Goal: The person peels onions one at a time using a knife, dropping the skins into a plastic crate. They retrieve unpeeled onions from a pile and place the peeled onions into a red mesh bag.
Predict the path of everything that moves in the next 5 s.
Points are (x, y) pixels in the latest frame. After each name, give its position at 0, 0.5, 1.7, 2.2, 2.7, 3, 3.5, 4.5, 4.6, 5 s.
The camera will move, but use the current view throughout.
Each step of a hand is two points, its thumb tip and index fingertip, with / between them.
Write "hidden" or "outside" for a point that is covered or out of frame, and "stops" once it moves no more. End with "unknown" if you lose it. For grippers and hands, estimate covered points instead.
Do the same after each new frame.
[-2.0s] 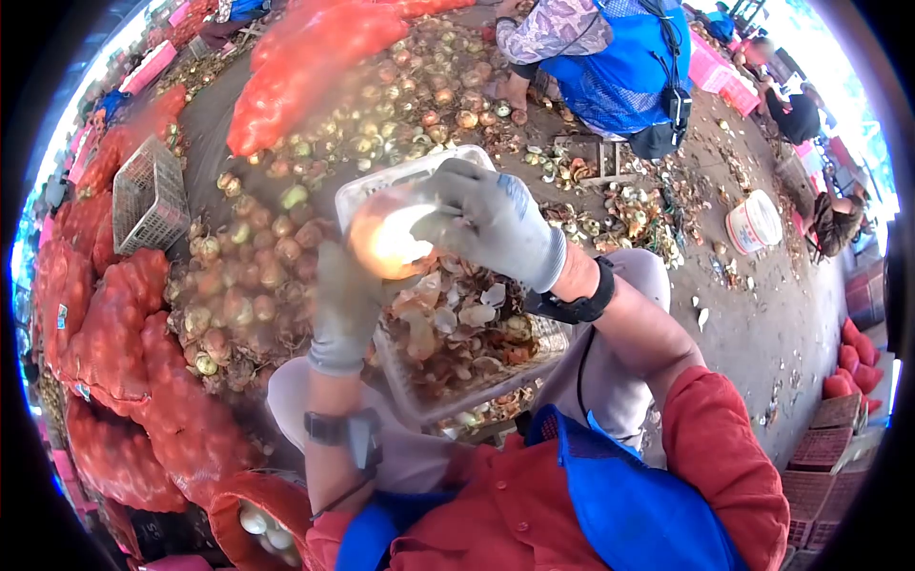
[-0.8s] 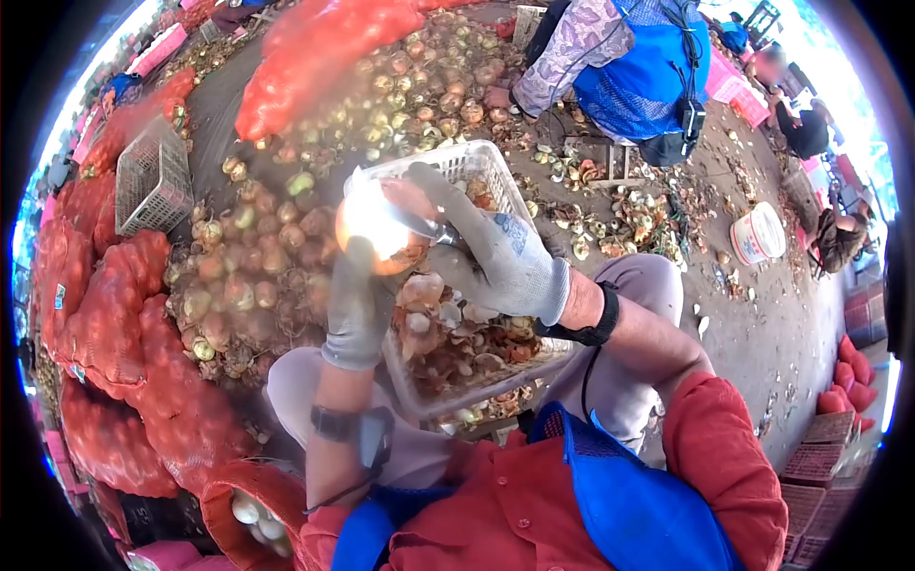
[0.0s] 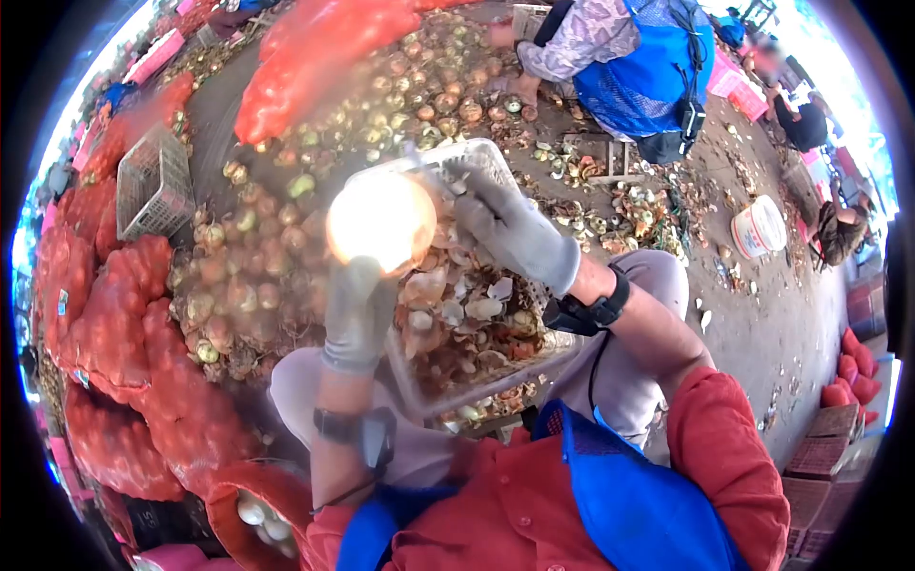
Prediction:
large onion: (380, 223) (393, 229) (358, 222) (370, 246) (378, 214) (366, 221) (383, 206) (374, 241) (368, 245) (353, 232)
small knife with wooden handle: (436, 183) (430, 187) hidden hidden (444, 228) (422, 197) (418, 171) (423, 219) (455, 145) (447, 193)
left hand: (372, 247)/(374, 195) (387, 245)/(381, 189) (357, 251)/(364, 188) (383, 277)/(367, 233) (400, 239)/(349, 177) (381, 255)/(374, 190) (397, 232)/(369, 175) (357, 253)/(381, 194) (346, 263)/(370, 206) (361, 239)/(348, 198)
right hand: (458, 207)/(444, 172) (454, 224)/(423, 197) (426, 250)/(390, 181) (431, 221)/(426, 215) (429, 194)/(407, 208) (417, 221)/(411, 161) (442, 214)/(407, 152) (442, 238)/(416, 207) (463, 188)/(455, 205) (463, 210)/(457, 183)

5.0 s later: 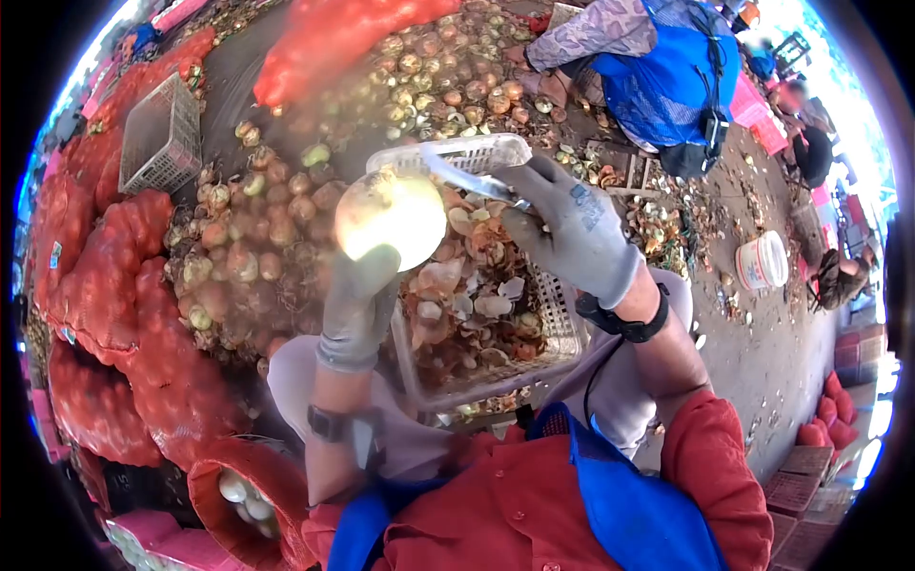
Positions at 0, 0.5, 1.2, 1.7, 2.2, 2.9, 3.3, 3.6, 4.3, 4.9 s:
large onion: (390, 220) (441, 230) (450, 248) (458, 291) (429, 212) (383, 207) (422, 247) (435, 230) (437, 254) (438, 230)
small knife with wooden handle: (497, 193) (474, 252) (492, 230) (483, 227) (470, 224) (432, 255) (456, 180) (503, 191) (455, 255) (530, 192)
left hand: (401, 229)/(387, 181) (475, 252)/(457, 191) (468, 278)/(428, 200) (454, 307)/(431, 228) (430, 249)/(403, 172) (398, 225)/(382, 191) (432, 241)/(411, 199) (407, 214)/(435, 190) (442, 242)/(438, 211) (439, 229)/(428, 201)
right hand: (512, 214)/(509, 184) (495, 255)/(491, 215) (483, 242)/(482, 207) (528, 236)/(531, 219) (482, 243)/(485, 165) (476, 262)/(446, 208) (529, 218)/(516, 167) (509, 206)/(515, 116) (487, 268)/(462, 197) (523, 202)/(524, 151)

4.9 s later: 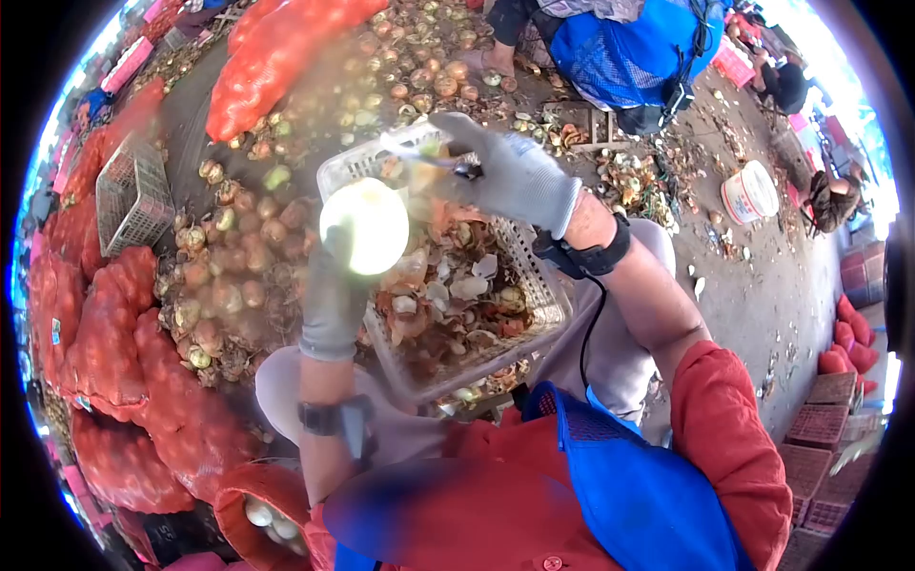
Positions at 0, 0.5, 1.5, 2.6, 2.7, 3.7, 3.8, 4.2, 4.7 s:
large onion: (365, 226) (387, 203) (374, 216) (205, 417) (240, 479) (267, 533) stops
small knife with wooden handle: (450, 166) (423, 157) hidden hidden hidden (359, 216) (357, 217) (399, 201) (415, 202)
brown-skinned onion: hidden hidden hidden hidden hidden (280, 350) (272, 333) (340, 215) (330, 218)
left hand: (368, 224)/(359, 199) (379, 235)/(361, 188) (390, 241)/(336, 187) (204, 493)/(190, 441) (237, 503)/(223, 475) (274, 355)/(277, 342) (263, 345)/(269, 329) (310, 266)/(270, 194) (364, 222)/(335, 192)
right hand: (441, 177)/(437, 126) (394, 187)/(385, 159) (463, 112)/(446, 85) (422, 208)/(402, 189) (412, 207)/(396, 191) (376, 228)/(361, 212) (368, 229)/(356, 211) (364, 205)/(343, 197) (423, 214)/(391, 209)

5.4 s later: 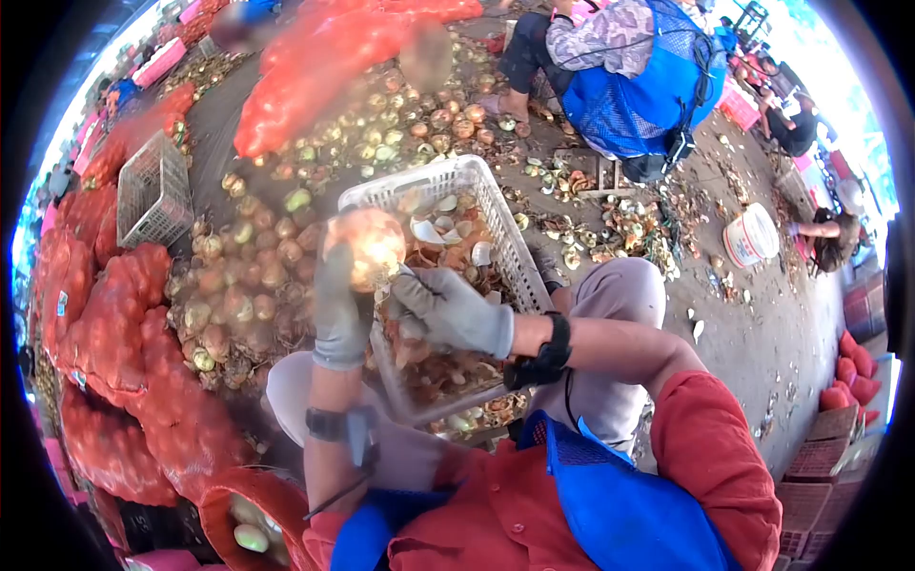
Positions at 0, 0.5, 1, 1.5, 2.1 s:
small knife with wooden handle: (410, 274) hidden hidden hidden (463, 250)
brown-skinned onion: (366, 248) (367, 234) (373, 231) (367, 239) (365, 242)
left hand: (359, 245)/(373, 222) (371, 247)/(351, 201) (399, 259)/(354, 208) (395, 268)/(347, 215) (379, 259)/(375, 238)
right hand: (396, 277)/(400, 309) (421, 245)/(402, 206) (424, 235)/(419, 208) (444, 231)/(442, 208) (442, 237)/(437, 262)

